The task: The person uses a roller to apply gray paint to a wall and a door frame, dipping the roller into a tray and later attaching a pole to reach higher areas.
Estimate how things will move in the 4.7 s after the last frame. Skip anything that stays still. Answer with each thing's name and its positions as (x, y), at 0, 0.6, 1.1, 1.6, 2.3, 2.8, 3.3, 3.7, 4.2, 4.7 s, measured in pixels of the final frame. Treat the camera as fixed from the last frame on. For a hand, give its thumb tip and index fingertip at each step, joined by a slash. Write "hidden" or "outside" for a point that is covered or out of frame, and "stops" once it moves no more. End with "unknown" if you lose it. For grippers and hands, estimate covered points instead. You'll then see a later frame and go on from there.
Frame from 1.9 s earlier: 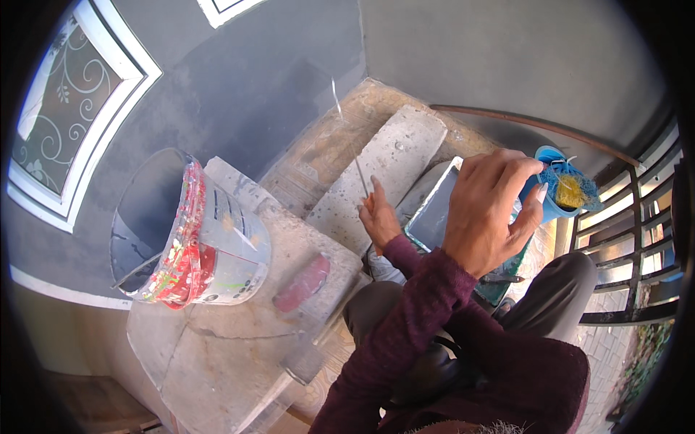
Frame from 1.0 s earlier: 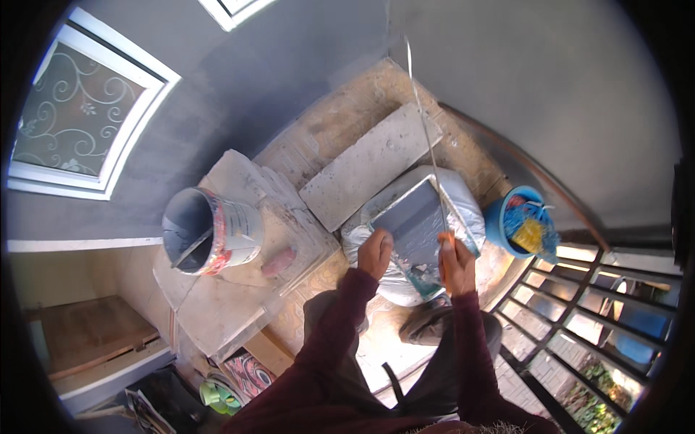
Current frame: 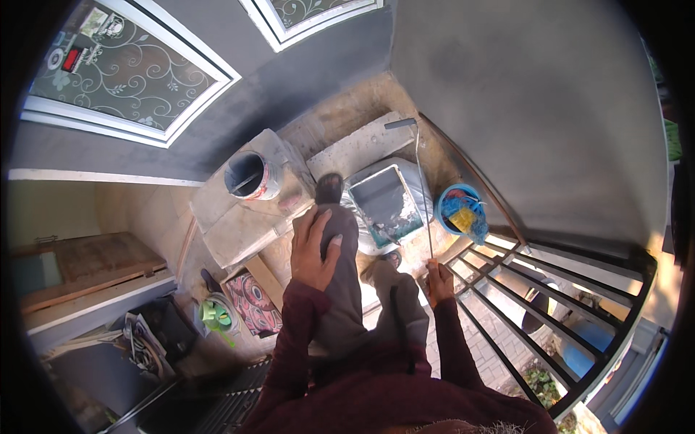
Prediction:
long paint roller with orange handle: (422, 195) (400, 153) (367, 104) (370, 97) (369, 88) (365, 80) (364, 65) (366, 70) (363, 86) (360, 76)
left hand: (337, 238)/(328, 211) (359, 214)/(351, 187) (348, 173)/(346, 166) (347, 164)/(346, 159) (345, 156)/(344, 153) stops
right hand: (432, 263)/(426, 263) (420, 193)/(420, 209) (378, 120)/(382, 133) (379, 107)/(384, 121) (376, 99)/(381, 112) (375, 96)/(378, 107) (379, 84)/(382, 94) (378, 88)/(381, 98) (367, 95)/(370, 107) (368, 92)/(370, 102)

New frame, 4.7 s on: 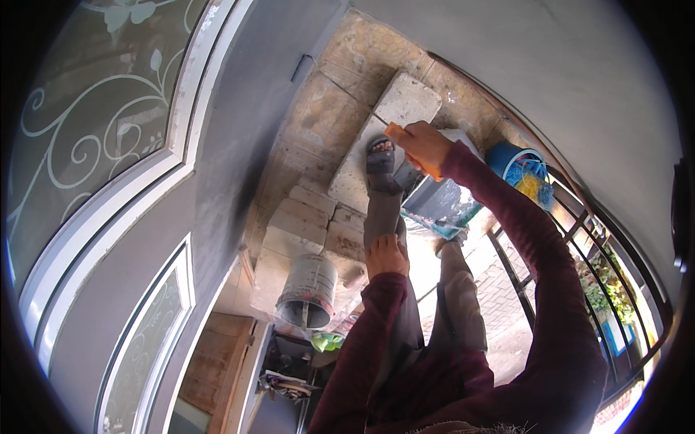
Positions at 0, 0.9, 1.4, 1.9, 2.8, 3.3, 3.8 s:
long paint roller with orange handle: (359, 102) (356, 101) (357, 117) (365, 149) (381, 76) (376, 70) (387, 71)
right hand: (394, 135)/(407, 157) (380, 129)/(395, 150) (423, 189)/(428, 200) (470, 261)/(463, 249) (415, 102)/(431, 126) (398, 87)/(415, 108) (423, 97)/(440, 120)

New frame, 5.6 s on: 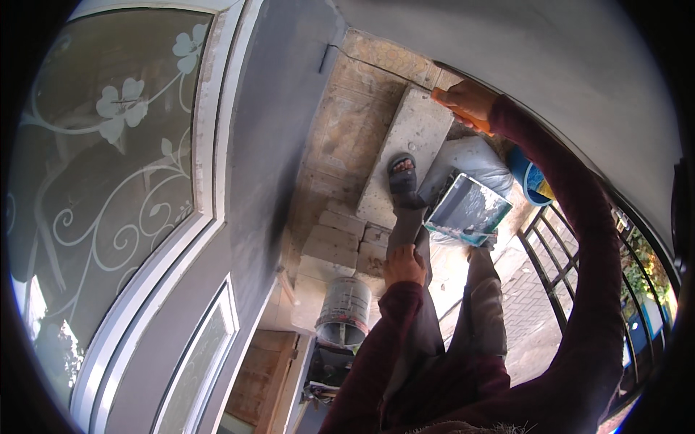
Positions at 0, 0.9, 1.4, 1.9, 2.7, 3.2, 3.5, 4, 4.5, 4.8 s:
long paint roller with orange handle: (397, 76) (412, 81) (407, 58) (404, 49) (406, 55) (431, 58) (425, 57) (413, 46) (422, 46) (415, 47)
right hand: (437, 95)/(453, 111) (464, 108)/(480, 128) (438, 74)/(449, 84) (446, 66)/(456, 79) (435, 69)/(445, 82) (492, 89)/(501, 108) (461, 78)/(472, 92) (439, 57)/(451, 68) (461, 62)/(470, 75) (440, 56)/(448, 68)

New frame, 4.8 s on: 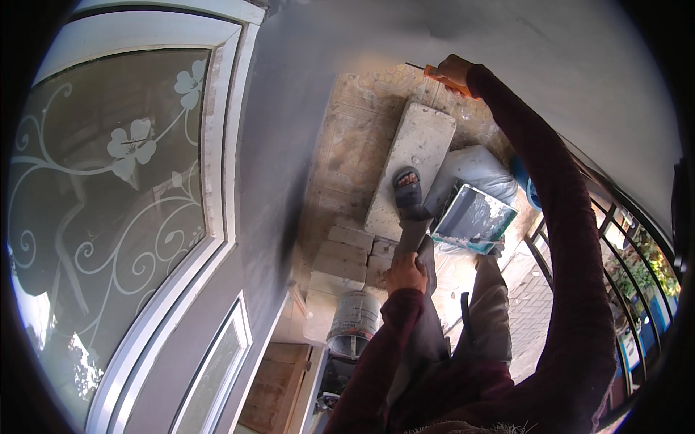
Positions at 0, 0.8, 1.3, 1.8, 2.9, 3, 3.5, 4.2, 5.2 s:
long paint roller with orange handle: (407, 64) (416, 65) (417, 108) (414, 96) (410, 66) (413, 67) (402, 65) (419, 61) (474, 48)
right hand: (432, 72)/(442, 83) (440, 76)/(447, 87) (471, 149)/(475, 146) (463, 126)/(463, 114) (471, 90)/(461, 75) (476, 89)/(466, 74) (456, 80)/(445, 72) (501, 89)/(490, 73) (594, 120)/(584, 82)

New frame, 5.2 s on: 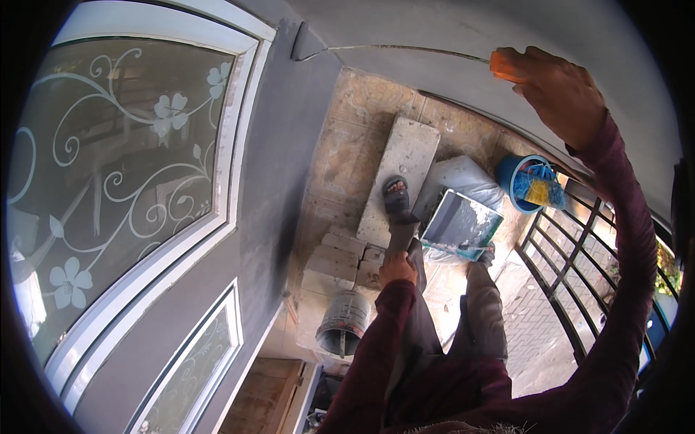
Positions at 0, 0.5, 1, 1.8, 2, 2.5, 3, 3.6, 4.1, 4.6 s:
long paint roller with orange handle: (419, 48) (431, 42) (419, 46) (408, 48) (411, 43) (445, 132) (516, 289) (525, 279) (427, 214) (368, 167)
left hand: (408, 260)/(405, 255) (410, 260)/(407, 255) (411, 261)/(407, 255) (414, 262)/(409, 255) (414, 263)/(409, 257) (421, 264)/(416, 259) (449, 294)/(435, 279) (470, 323)/(457, 310) (458, 287)/(436, 280) (447, 276)/(435, 268)
right hand: (525, 84)/(509, 55) (555, 92)/(538, 58) (530, 81)/(515, 57) (505, 70)/(489, 49) (524, 78)/(506, 56) (509, 190)/(508, 183) (532, 334)/(529, 331) (540, 301)/(537, 300) (464, 231)/(471, 238) (391, 177)/(403, 184)

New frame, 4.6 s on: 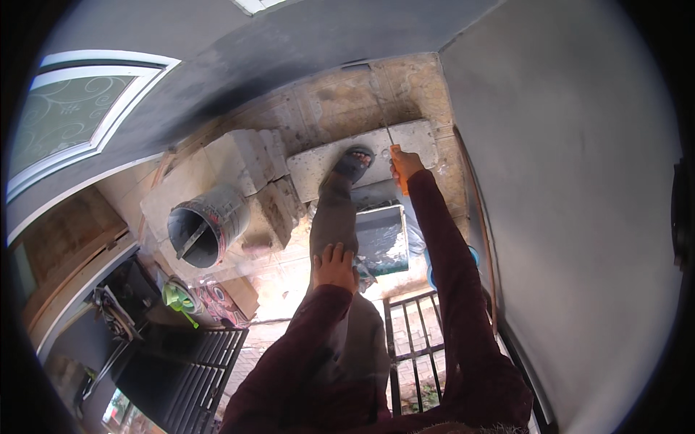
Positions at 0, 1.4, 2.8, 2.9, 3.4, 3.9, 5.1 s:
long paint roller with orange handle: (384, 119) (400, 122) (387, 118) (384, 117) (379, 112) (375, 109) (437, 106)
right hand: (391, 146)/(390, 162) (432, 207)/(425, 221) (417, 205)/(411, 223) (408, 195)/(404, 213) (397, 161)/(393, 177) (386, 143)/(385, 155) (479, 226)/(467, 246)

